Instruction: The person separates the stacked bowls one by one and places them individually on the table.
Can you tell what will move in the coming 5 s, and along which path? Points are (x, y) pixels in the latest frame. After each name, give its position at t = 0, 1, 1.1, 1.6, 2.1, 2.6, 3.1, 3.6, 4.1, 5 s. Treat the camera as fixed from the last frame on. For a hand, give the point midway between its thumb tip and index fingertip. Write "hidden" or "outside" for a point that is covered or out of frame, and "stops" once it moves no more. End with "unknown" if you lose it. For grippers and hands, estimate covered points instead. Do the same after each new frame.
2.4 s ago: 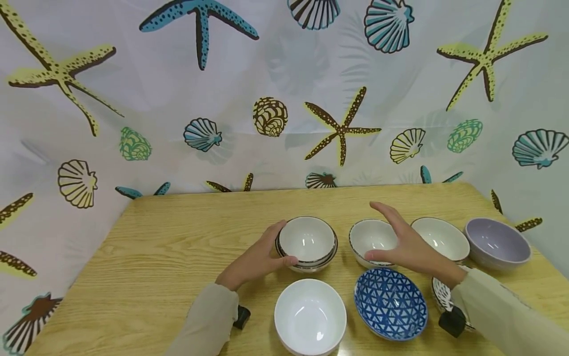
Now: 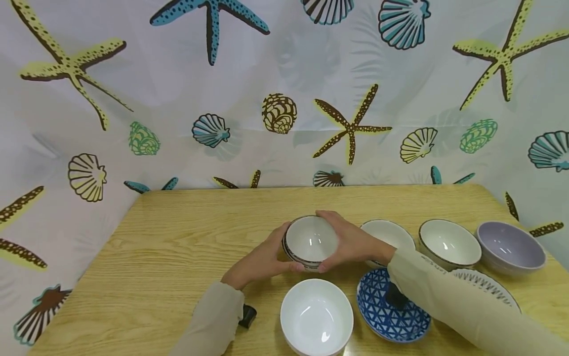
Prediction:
white bowl with brown rim: (312, 240) (314, 238) (314, 238) (315, 238) (316, 238) (330, 232) (341, 230) (346, 230) (349, 230) (367, 222)
right hand: (298, 232) (299, 228) (300, 228) (302, 227) (303, 227) (315, 223) (325, 221) (330, 221) (331, 223) (349, 215)

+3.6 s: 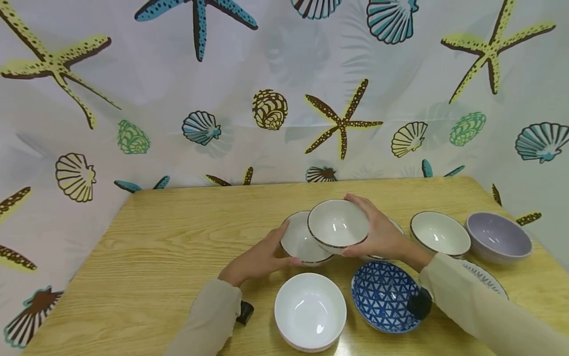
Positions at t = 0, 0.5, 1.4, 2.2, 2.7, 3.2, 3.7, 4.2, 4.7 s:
white bowl with brown rim: (338, 225) (341, 225) (359, 217) (409, 222) (454, 232) (510, 247) (538, 268) (547, 284) (545, 292)
right hand: (323, 217) (324, 219) (340, 210) (386, 215) (428, 224) (477, 238) (504, 255) (513, 266) (510, 276)

